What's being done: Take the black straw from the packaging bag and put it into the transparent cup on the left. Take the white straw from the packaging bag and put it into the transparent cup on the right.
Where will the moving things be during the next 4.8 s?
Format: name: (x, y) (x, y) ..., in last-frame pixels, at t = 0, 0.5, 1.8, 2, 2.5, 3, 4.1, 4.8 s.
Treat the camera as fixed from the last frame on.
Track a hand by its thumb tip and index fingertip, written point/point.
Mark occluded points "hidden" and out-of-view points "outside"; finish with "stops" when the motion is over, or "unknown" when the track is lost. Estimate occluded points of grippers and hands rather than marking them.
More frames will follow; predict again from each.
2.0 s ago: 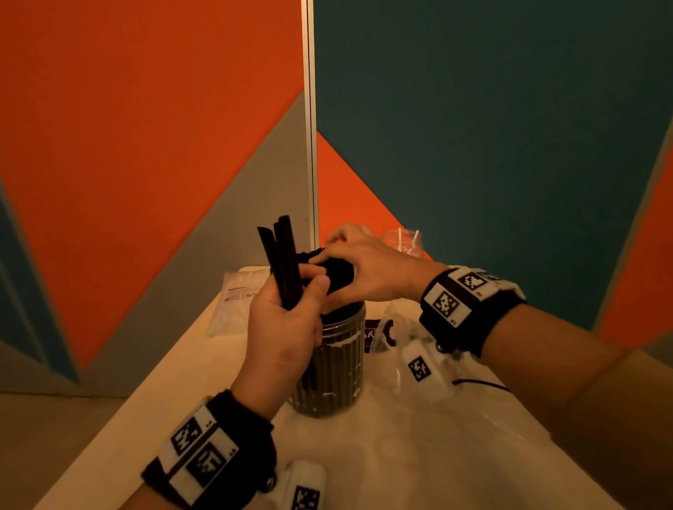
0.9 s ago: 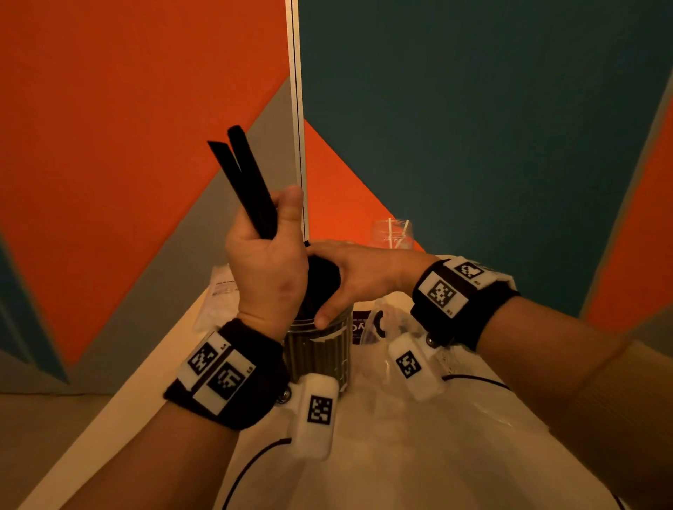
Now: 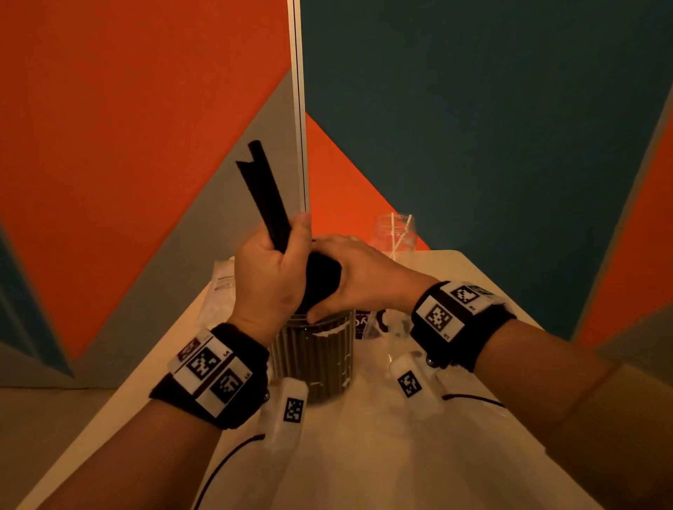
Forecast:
small bunch of black straws: (280, 229) (306, 248) hidden hidden hidden hidden hidden hidden
clear jar full of black straws: (317, 331) (317, 331) (317, 331) (317, 331) (317, 331) (317, 338) (363, 272) (413, 222)
empty clear printed plastic bag: (410, 352) (410, 352) (410, 352) (410, 352) (410, 352) (437, 354) (437, 375) (425, 374)
left hand: (301, 213)/(302, 244) (320, 240)/(315, 260) (329, 222)/(327, 197) (355, 235)/(344, 231) (371, 268)/(354, 224) (340, 317)/(296, 253) (370, 242)/(347, 218) (421, 196)/(386, 173)
right hand: (307, 318)/(293, 251) (308, 306)/(305, 265) (306, 315)/(300, 259) (312, 316)/(309, 276) (309, 305)/(305, 248) (425, 346)/(424, 333) (431, 448)/(407, 393) (431, 452)/(407, 395)

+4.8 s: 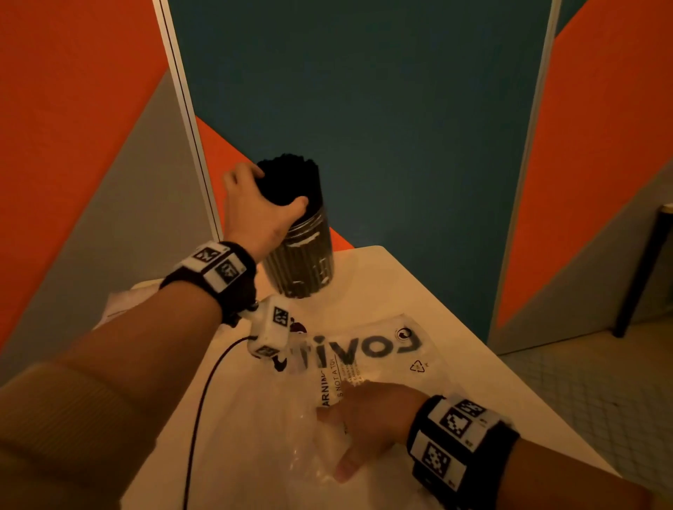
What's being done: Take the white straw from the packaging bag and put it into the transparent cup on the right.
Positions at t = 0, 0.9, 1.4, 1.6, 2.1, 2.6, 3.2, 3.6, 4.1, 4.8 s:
clear jar full of black straws: (296, 229) (357, 268) stops
frosted zip bag of white straws: (126, 306) (126, 306) (126, 306) (155, 321) (150, 331) (181, 404) (195, 357) (210, 240) (334, 382) (316, 437)
left hand: (303, 200)/(264, 179) (275, 253)/(256, 251) (183, 367)/(162, 357) (182, 350)/(165, 336) (214, 366)/(194, 357) (199, 355)/(178, 368) (195, 356)/(175, 327) (212, 259)/(191, 230) (201, 286)/(237, 308) (249, 416)/(244, 403)
right hand: (336, 478)/(317, 415) (335, 474)/(315, 406) (336, 478)/(317, 406) (335, 479)/(316, 404) (336, 478)/(316, 404) (336, 477)/(318, 403) (335, 477)/(318, 403) (320, 312)/(303, 359) (402, 366)/(399, 325) (256, 367)/(261, 338)

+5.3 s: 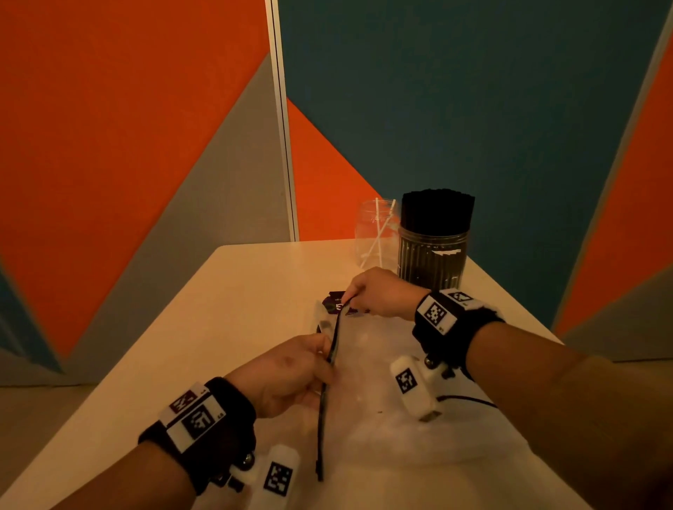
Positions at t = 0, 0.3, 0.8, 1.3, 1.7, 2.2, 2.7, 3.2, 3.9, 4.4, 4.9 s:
frosted zip bag of white straws: (405, 384) (396, 376) (433, 365) (443, 369) (448, 366) (447, 365) (441, 379) (429, 393) (425, 398) (415, 383) (399, 390)
left hand: (335, 384)/(346, 367) (333, 354)/(335, 348) (328, 338)/(321, 322) (355, 366)/(359, 358) (330, 319)/(334, 314) (315, 290)/(316, 281) (333, 339)/(326, 315) (342, 330)/(332, 334) (338, 336)/(329, 345) (328, 383)/(333, 360) (310, 363)/(325, 352)
right hand: (353, 303)/(345, 304) (333, 310)/(344, 302) (339, 390)/(351, 378) (358, 365)/(363, 375) (366, 361)/(373, 374) (381, 380)/(371, 376) (341, 354)/(356, 367) (336, 349)/(326, 365) (338, 349)/(343, 354) (388, 345)/(365, 332) (406, 317)/(387, 326)

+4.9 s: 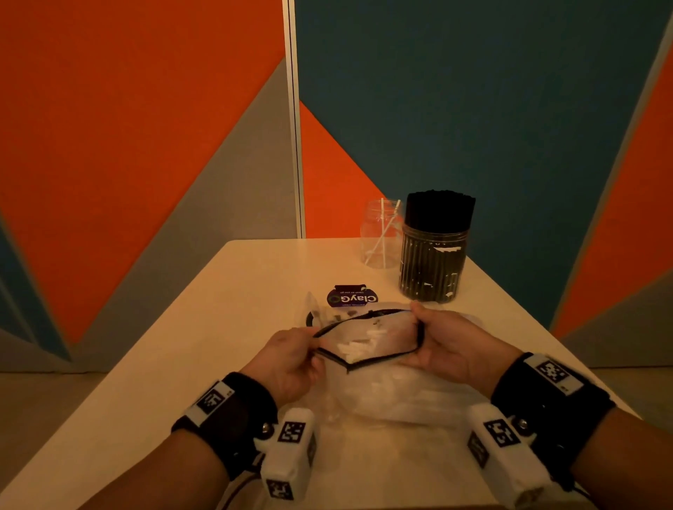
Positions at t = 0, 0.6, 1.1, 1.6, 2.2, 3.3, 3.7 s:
frosted zip bag of white straws: (400, 370) (412, 369) (408, 364) (409, 361) (408, 363) (428, 336) (423, 351)
clear jar for white straws: (381, 233) (381, 233) (381, 233) (381, 233) (381, 233) (372, 241) (287, 277)
left hand: (318, 345)/(332, 336) (338, 371)/(353, 354) (342, 322)/(354, 332) (378, 370)/(353, 365) (357, 349)/(358, 359) (376, 214)/(366, 223) (294, 248)/(284, 260)
right hand: (408, 305)/(390, 313) (406, 295)/(387, 310) (421, 299)/(395, 305) (407, 310)/(389, 296) (424, 303)/(393, 308) (429, 298)/(403, 304) (421, 298)/(398, 307)

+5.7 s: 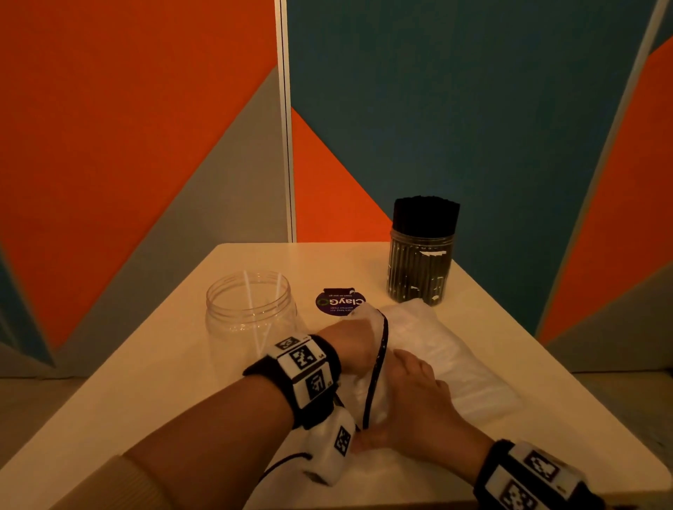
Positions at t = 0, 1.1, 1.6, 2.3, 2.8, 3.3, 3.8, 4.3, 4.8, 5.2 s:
frosted zip bag of white straws: (436, 363) (435, 358) (420, 349) (438, 347) stops
bunch of white straws: hidden hidden (352, 341) (344, 343) (338, 324) (316, 284) (328, 297) (329, 297) (318, 300) (187, 200)
left hand: (364, 352)/(360, 352) (367, 357)/(369, 366) (324, 365)/(321, 363) (346, 394)/(350, 381) (368, 331)/(360, 340) (350, 275)/(356, 283) (367, 304)/(373, 318) (357, 274)/(357, 285) (331, 253)/(331, 280) (209, 161)/(211, 174)
right hand: (346, 444)/(383, 343) (350, 393)/(376, 343) (354, 388)/(393, 334) (377, 236)/(359, 244) (363, 219)/(353, 199) (395, 291)/(328, 303) (345, 307)/(313, 324) (342, 324)/(335, 335) (324, 320)/(312, 347) (264, 319)/(259, 295)

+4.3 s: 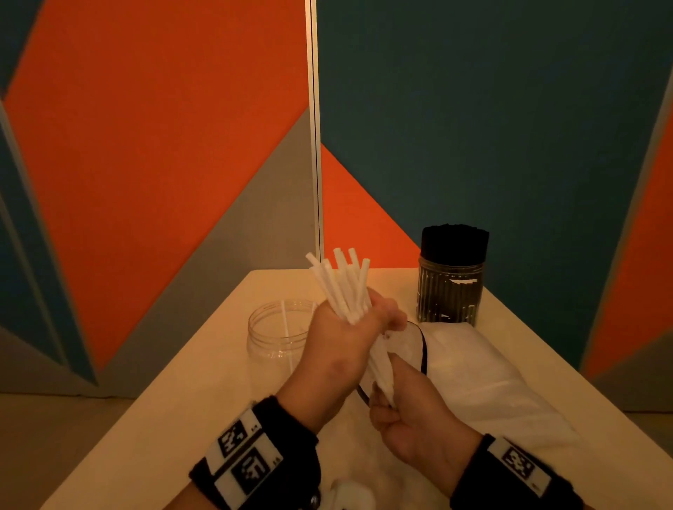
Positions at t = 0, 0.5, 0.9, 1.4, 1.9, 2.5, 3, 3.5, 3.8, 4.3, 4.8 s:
bunch of white straws: (363, 326) (352, 330) (239, 238) (296, 344) stops
bunch of white straws: hidden hidden hidden hidden hidden hidden hidden (400, 366) (373, 371) (405, 361) (362, 322)
left hand: (392, 306)/(392, 316) (367, 286)/(368, 312) (258, 203)/(259, 214) (281, 266)/(261, 240) (388, 365)/(389, 375) (424, 371)/(417, 366) (409, 369)/(401, 381) (384, 395)/(368, 380) (370, 402)/(355, 394) (421, 393)/(417, 382) (388, 302)/(386, 306)
right hand: (376, 354)/(370, 365) (358, 350)/(347, 376) (302, 347)/(297, 324) (304, 354)/(301, 325) (395, 408)/(434, 353) (388, 452)/(434, 374) (387, 453)/(433, 372) (408, 447)/(448, 365) (415, 421)/(440, 356) (422, 268)/(414, 302) (462, 341)/(449, 301)

